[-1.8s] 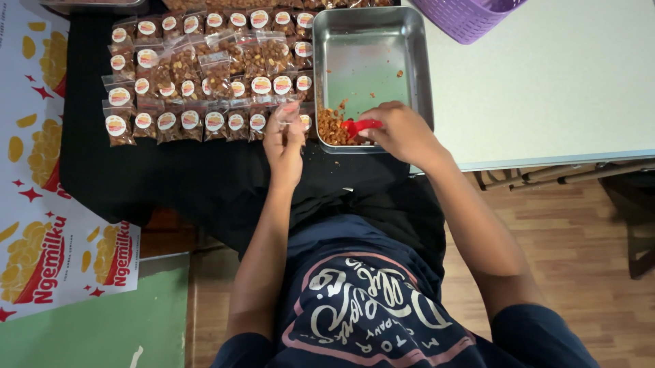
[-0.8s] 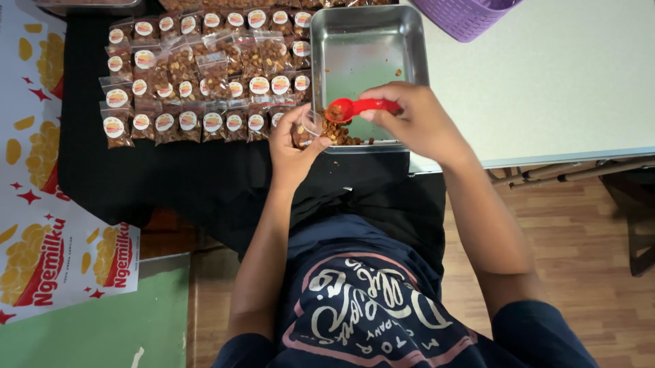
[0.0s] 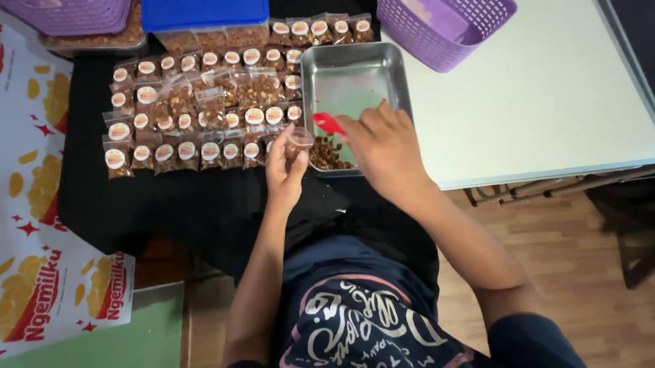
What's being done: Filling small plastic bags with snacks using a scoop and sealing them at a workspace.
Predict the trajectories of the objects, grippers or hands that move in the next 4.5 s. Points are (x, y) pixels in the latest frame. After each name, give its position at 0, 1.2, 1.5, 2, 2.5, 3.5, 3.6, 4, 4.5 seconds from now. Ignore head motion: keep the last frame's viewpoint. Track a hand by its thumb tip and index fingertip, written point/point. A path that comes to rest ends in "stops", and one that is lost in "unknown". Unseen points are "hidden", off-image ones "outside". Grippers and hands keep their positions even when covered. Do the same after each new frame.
red plastic scoop: (333, 125) (344, 147) (345, 145) (351, 137) (338, 136) (352, 140) (347, 142) (348, 149) (353, 152)
small clear zip bag of snacks: (297, 145) (297, 157) (295, 158) (292, 157) (306, 159) (290, 164) (287, 161) (287, 162) (289, 153)
left hand: (306, 157)/(291, 131) (318, 162)/(298, 140) (308, 159)/(301, 140) (304, 160)/(301, 141) (326, 165)/(309, 142) (319, 166)/(298, 152) (315, 162)/(295, 150) (306, 157)/(293, 148) (302, 153)/(291, 131)
right hand: (343, 136)/(340, 127) (343, 149)/(339, 144) (345, 148)/(341, 144) (356, 140)/(351, 134) (345, 142)/(339, 127) (367, 144)/(360, 134) (363, 146)/(355, 136) (348, 153)/(345, 147) (355, 157)/(353, 149)

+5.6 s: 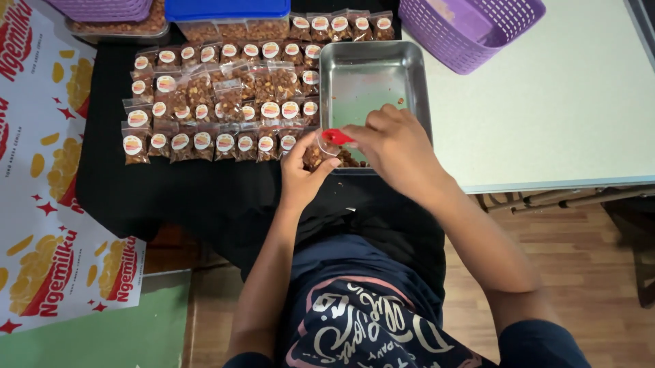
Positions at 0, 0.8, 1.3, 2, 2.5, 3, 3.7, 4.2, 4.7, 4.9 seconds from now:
red plastic scoop: (340, 137) (402, 157) stops
small clear zip bag of snacks: (319, 151) (304, 149) (337, 155) (364, 151) (366, 152) (365, 152) (365, 152) (200, 104) (203, 96) (203, 96)
left hand: (340, 162)/(321, 135) (306, 146)/(305, 129) (354, 159)/(349, 140) (364, 148)/(371, 138) (369, 147)/(370, 140) (365, 146)/(367, 142) (363, 144)/(363, 145) (204, 92)/(202, 91) (206, 92)/(189, 82) (227, 88)/(218, 86)
right hand: (355, 140)/(346, 131) (410, 154)/(414, 154) (369, 157)/(370, 141) (366, 153)/(369, 140) (370, 148)/(373, 142) (370, 149)/(371, 142) (369, 147)/(372, 142) (369, 143)/(373, 135) (372, 137)/(374, 135) (384, 123)/(392, 118)

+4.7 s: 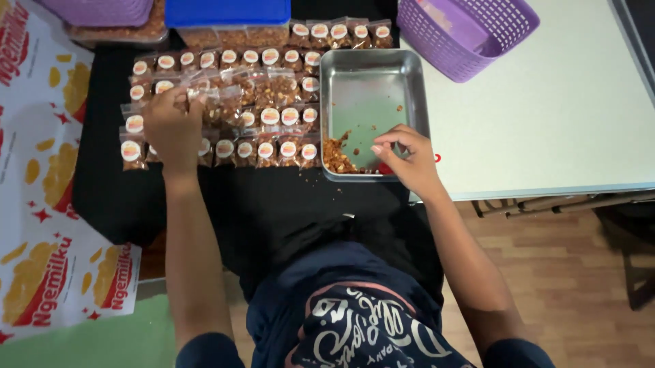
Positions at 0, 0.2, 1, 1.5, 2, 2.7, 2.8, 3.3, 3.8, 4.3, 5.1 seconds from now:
small clear zip bag of snacks: hidden hidden hidden hidden hidden hidden hidden hidden (436, 23) (406, 41) (356, 136)
left hand: (205, 100)/(188, 90) (227, 97)/(218, 95) (273, 122)/(275, 122) (274, 122)/(276, 123) (276, 121)/(279, 127) (277, 124)/(280, 128) (277, 124)/(280, 128) (276, 124)/(279, 128) (277, 125)/(280, 129) (292, 120)/(291, 119) (341, 147)/(347, 141)
right hand: (372, 147)/(374, 144) (383, 133)/(392, 128) (429, 27)/(440, 18) (426, 20)/(437, 20) (433, 20)/(434, 24) (430, 19)/(431, 20) (427, 20)/(431, 23) (439, 17)/(437, 21) (440, 11)/(435, 16) (428, 35)/(422, 39) (364, 132)/(379, 133)

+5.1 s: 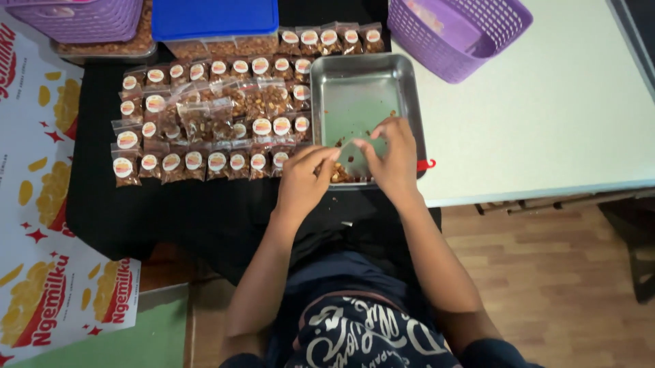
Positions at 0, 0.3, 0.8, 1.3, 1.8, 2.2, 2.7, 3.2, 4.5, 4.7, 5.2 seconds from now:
small clear zip bag of snacks: (350, 143) (347, 143) (349, 144) (357, 155) (357, 155) (357, 155) (362, 157) (360, 151) (356, 160) (355, 160) (319, 162)
left hand: (334, 155)/(340, 149) (341, 157)/(344, 155) (344, 159)/(349, 159) (365, 176)/(357, 138) (355, 170)/(361, 137) (356, 168)/(360, 137) (347, 159)/(361, 136) (347, 158)/(358, 132) (362, 178)/(361, 141) (362, 179)/(359, 141) (335, 172)/(322, 141)
right hand: (358, 139)/(373, 139) (345, 155)/(356, 151) (352, 152)/(352, 154) (362, 153)/(363, 156) (357, 160)/(366, 152) (361, 157)/(353, 150) (358, 165)/(356, 157) (367, 155)/(358, 146) (353, 173)/(351, 157) (354, 170)/(352, 155) (412, 149)/(419, 137)

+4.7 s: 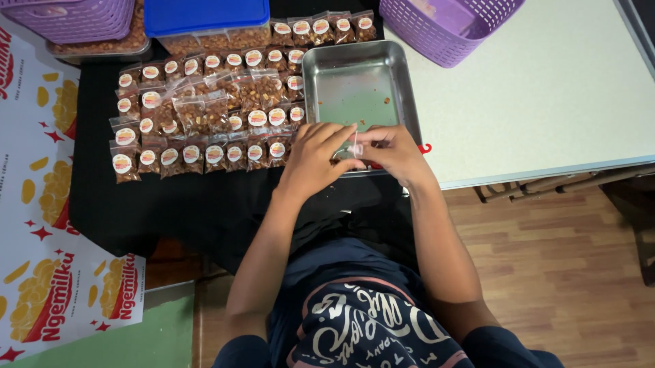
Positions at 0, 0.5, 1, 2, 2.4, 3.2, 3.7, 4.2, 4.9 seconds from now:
red plastic scoop: (399, 156) (399, 156) (398, 150) (371, 137) (377, 127) (370, 117) (358, 129) (350, 144) (355, 147)
small clear zip bag of snacks: (352, 146) (316, 149) (308, 153) (313, 150) (329, 147) (309, 138) (286, 144) (294, 146) (301, 144)
left hand: (360, 165)/(355, 127) (333, 159)/(318, 129) (326, 163)/(305, 135) (336, 157)/(315, 128) (354, 153)/(336, 122) (320, 137)/(320, 117) (285, 143)/(291, 124) (298, 149)/(298, 129) (308, 153)/(303, 131)
right hand: (351, 156)/(348, 141) (408, 133)/(415, 122) (417, 144)/(415, 138) (401, 132)/(393, 130) (411, 120)/(400, 118) (399, 115)/(389, 115) (374, 121)/(372, 122) (365, 129)/(359, 133) (378, 137)/(369, 139)

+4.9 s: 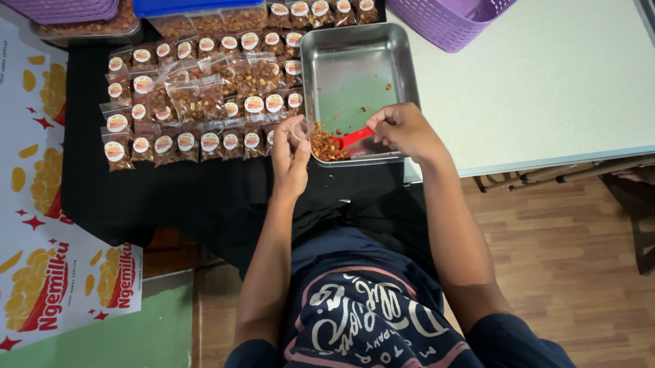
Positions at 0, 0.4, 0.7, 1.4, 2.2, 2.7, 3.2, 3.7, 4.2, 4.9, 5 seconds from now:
red plastic scoop: (354, 137) (360, 129) (382, 103) (375, 98) (373, 94) (341, 148) (382, 119) (348, 146) (349, 143) (383, 103) (388, 94)
small clear zip bag of snacks: (298, 134) (304, 133) (321, 127) (334, 117) (286, 115) (278, 123) (295, 127) (301, 128) (301, 129) (318, 127) (323, 125)
left hand: (306, 143)/(301, 120) (326, 141)/(307, 113) (343, 133)/(322, 107) (357, 124)/(343, 99) (290, 110)/(284, 90) (289, 129)/(277, 109) (308, 134)/(288, 110) (317, 139)/(293, 113) (316, 138)/(296, 116) (339, 132)/(322, 104) (344, 129)/(330, 102)
right hand: (378, 126)/(368, 128) (387, 120)/(379, 119) (417, 98)/(407, 96) (401, 84)/(390, 92) (401, 89)/(395, 87) (364, 132)/(356, 133) (404, 113)/(401, 114) (370, 136)/(363, 137) (372, 133)/(364, 134) (418, 97)/(407, 95) (424, 86)/(413, 88)

